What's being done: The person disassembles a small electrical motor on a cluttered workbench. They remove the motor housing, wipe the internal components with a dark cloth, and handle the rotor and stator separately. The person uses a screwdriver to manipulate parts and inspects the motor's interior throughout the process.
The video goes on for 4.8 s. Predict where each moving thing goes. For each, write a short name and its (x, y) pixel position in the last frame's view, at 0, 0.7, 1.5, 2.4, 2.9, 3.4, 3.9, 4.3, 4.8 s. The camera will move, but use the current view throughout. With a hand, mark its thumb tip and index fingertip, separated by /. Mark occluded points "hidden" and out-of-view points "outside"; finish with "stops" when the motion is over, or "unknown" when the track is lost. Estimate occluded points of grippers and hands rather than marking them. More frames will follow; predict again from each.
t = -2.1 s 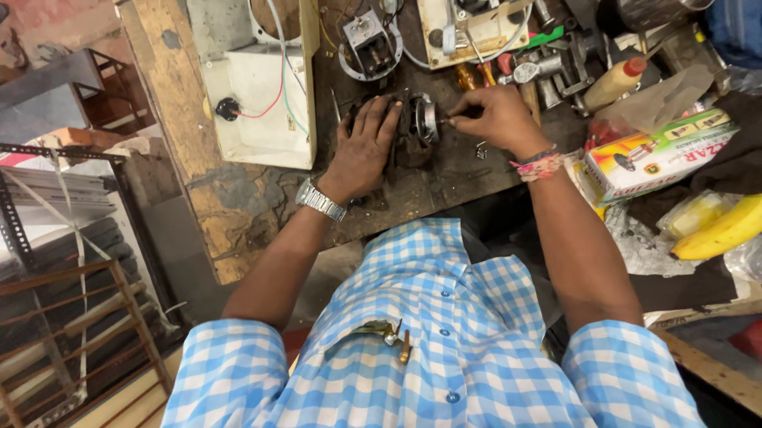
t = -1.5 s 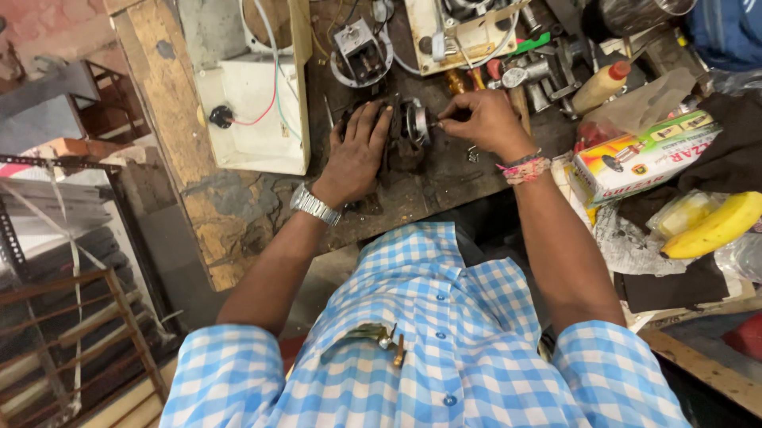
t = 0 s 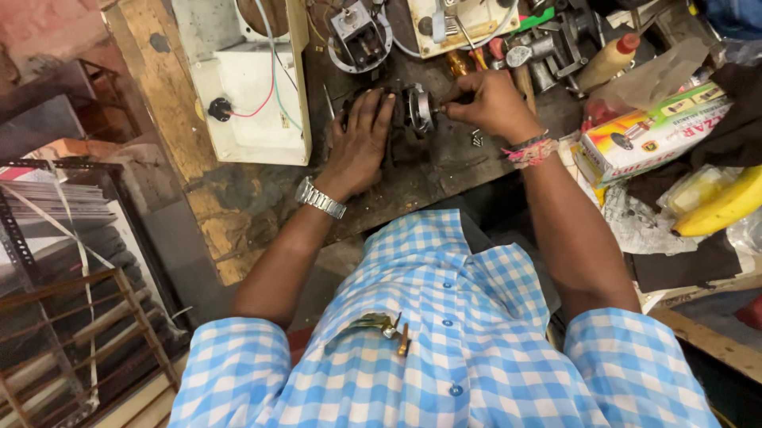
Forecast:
small piece of sandpaper: (460, 100) (449, 110) (450, 118) (457, 111) (461, 106) (460, 105) (459, 103) (449, 104) (448, 113)

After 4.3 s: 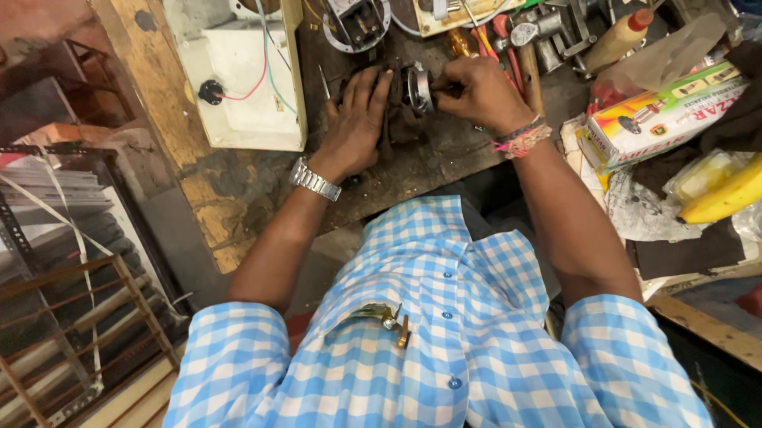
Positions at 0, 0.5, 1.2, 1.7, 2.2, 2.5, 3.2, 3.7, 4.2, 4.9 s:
grey metal motor housing: (410, 89) (410, 90) (414, 86) (409, 91) (434, 89) (456, 81) (487, 112) (489, 117) (477, 110) (474, 101)
motor rotor with shaft and fan: hidden hidden hidden (434, 93) (437, 65) (455, 55) (484, 92) (487, 103) (474, 93) (468, 83)
dark brown cloth: (400, 120) (399, 120) (402, 116) (390, 113) (391, 86) (408, 87) (436, 115) (436, 122) (427, 117) (424, 110)
small piece of sandpaper: (449, 88) (447, 97) (441, 128) (437, 151) (443, 155) hidden hidden hidden hidden hidden
left hand: (367, 140)/(388, 72) (366, 143)/(386, 72) (368, 143)/(389, 70) (369, 138)/(381, 63) (422, 114)/(399, 66) (436, 110)/(428, 85) (470, 147)/(456, 109) (469, 152)/(456, 113) (459, 141)/(449, 110) (458, 130)/(442, 104)
right hand: (440, 96)/(443, 85) (442, 98)/(447, 89) (451, 69)/(464, 66) (448, 150)/(446, 140) (446, 156)/(457, 131) (449, 156)/(455, 138) (474, 155)/(472, 141) (477, 150)/(470, 142) (467, 157)/(463, 153) (453, 148)/(463, 139)

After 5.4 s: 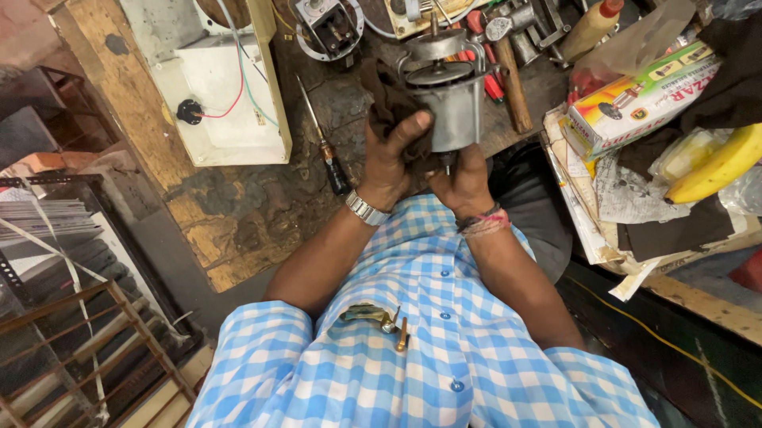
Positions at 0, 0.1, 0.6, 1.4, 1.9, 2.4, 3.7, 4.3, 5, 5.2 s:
grey metal motor housing: (445, 95) (442, 95) (451, 98) (454, 101) (428, 92) (385, 97) (397, 85) stops
motor rotor with shaft and fan: (439, 74) (436, 74) (447, 79) (447, 89) (426, 85) (408, 93) hidden hidden hidden hidden
dark brown cloth: (392, 105) (391, 103) (399, 105) (400, 111) (379, 100) (386, 126) (383, 102) stops
small piece of sandpaper: hidden hidden hidden hidden hidden (431, 137) (433, 94) (424, 110) (419, 114) hidden
left hand: (421, 121)/(416, 95) (421, 117)/(413, 95) (426, 126)/(420, 88) (436, 136)/(414, 91) (421, 125)/(392, 83) (389, 142)/(355, 66) (363, 128)/(379, 52) (359, 123)/(385, 52) (356, 116)/(380, 54) (354, 115)/(379, 52)
right hand: (452, 130)/(441, 136) (442, 132)/(439, 144) (453, 136)/(442, 121) (447, 143)/(446, 137) (432, 142)/(427, 138) (420, 156)/(419, 139) (418, 102)/(421, 95) (418, 107)/(424, 99) (412, 106)/(418, 100) (412, 91)/(416, 95)

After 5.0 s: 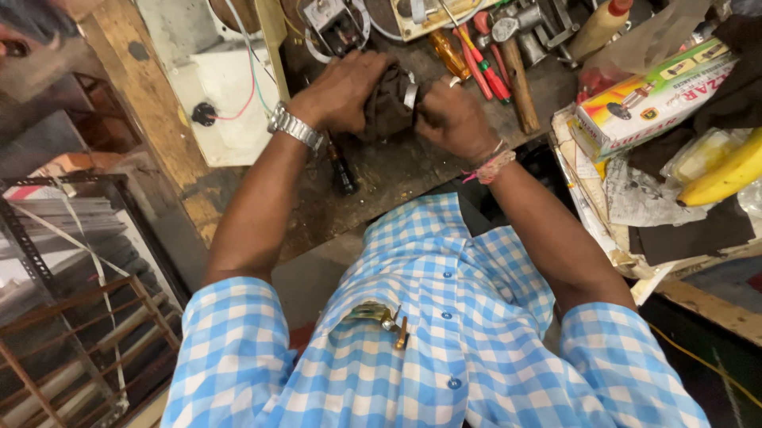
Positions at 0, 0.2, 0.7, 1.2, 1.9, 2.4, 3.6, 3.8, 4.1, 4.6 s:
grey metal motor housing: (405, 93) (405, 92) (406, 94) (404, 102) (409, 92) (445, 124) (457, 128) (456, 122) (449, 114) (439, 105)
motor rotor with shaft and fan: hidden hidden hidden (420, 113) (401, 84) (438, 115) (447, 124) (446, 112) (439, 106) (434, 96)
dark brown cloth: (387, 105) (387, 105) (389, 107) (393, 119) (363, 107) (395, 134) (413, 148) (410, 139) (402, 131) (391, 122)
left hand: (365, 121)/(389, 59) (363, 120)/(389, 57) (366, 124)/(389, 60) (371, 138)/(380, 73) (396, 120)/(377, 85) (423, 151)/(427, 122) (449, 170)/(436, 131) (446, 160)/(432, 125) (441, 146)/(421, 109) (432, 142)/(410, 108)
right hand: (422, 111)/(427, 105) (421, 96)/(426, 100) (429, 96)/(428, 103) (558, 16)/outside (420, 160)/(416, 141) (454, 160)/(441, 154) (457, 168)/(456, 155) (456, 163)/(450, 155) (456, 148)/(454, 155) (445, 150)/(440, 154)

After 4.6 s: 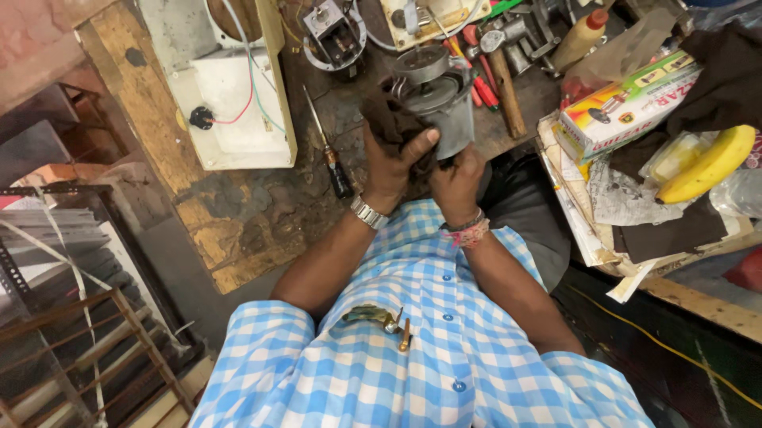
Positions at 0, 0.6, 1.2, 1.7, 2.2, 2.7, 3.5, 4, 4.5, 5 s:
grey metal motor housing: (437, 105) (327, 56) (304, 99) (307, 106) (367, 142) (403, 130) (414, 135) (404, 133) stops
motor rotor with shaft and fan: (433, 95) (454, 129) (432, 116) (385, 85) stops
dark brown cloth: (392, 121) (297, 103) (274, 131) (278, 138) (338, 154) (381, 172) (401, 104) (280, 101) (332, 123) (223, 166)
left hand: (431, 139)/(409, 109) (340, 102)/(273, 71) (313, 129)/(251, 104) (318, 139)/(259, 111) (380, 173)/(326, 125) (376, 186)/(362, 126) (396, 123)/(384, 85) (294, 111)/(258, 87) (316, 128)/(316, 119) (254, 207)/(230, 163)
right hand: (441, 150)/(436, 155) (454, 145)/(446, 149) (430, 134)/(443, 117) (440, 94)/(438, 77) (423, 169)/(427, 142) (437, 169)/(441, 126) (425, 162)/(439, 120) (413, 157)/(424, 111) (342, 168)/(336, 152) (425, 193)/(425, 172)

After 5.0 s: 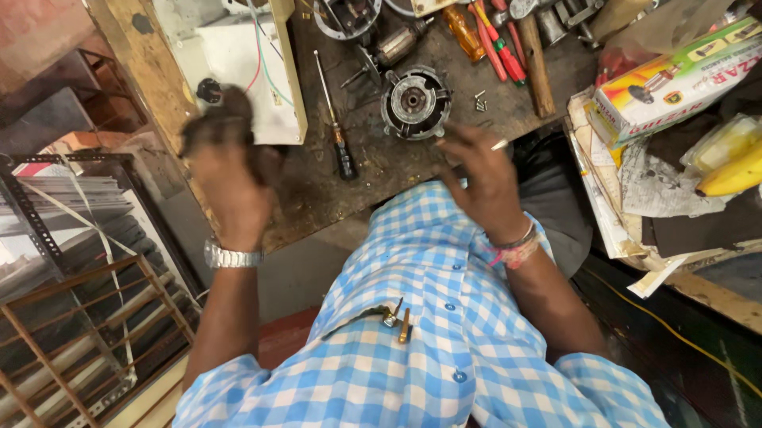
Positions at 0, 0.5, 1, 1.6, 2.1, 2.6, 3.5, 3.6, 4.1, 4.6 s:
grey metal motor housing: (416, 103) (416, 103) (429, 68) (447, 83) (446, 74) (459, 41) (445, 78) stops
motor rotor with shaft and fan: (394, 45) (394, 45) (394, 45) (394, 45) (394, 45) (394, 45) (394, 45) (394, 45) (394, 46) (407, 60)
dark brown cloth: (226, 131) (255, 125) stops
left hand: (260, 175)/(235, 127) (402, 146)/(354, 82) (433, 124)/(379, 35) (434, 136)/(415, 37) (433, 137)/(395, 24) (391, 107)/(355, 7) (387, 93)/(352, 47) (363, 81)/(353, 67) (388, 97)/(349, 43) (402, 111)/(372, 45)
right hand: (439, 167)/(440, 144) (446, 130)/(462, 81) (475, 89)/(476, 69) (470, 105)/(460, 93) (489, 84)/(479, 72) (476, 87)/(532, 28) (476, 109)/(500, 61) (474, 113)/(489, 82) (405, 174)/(406, 142) (403, 179)/(401, 149)

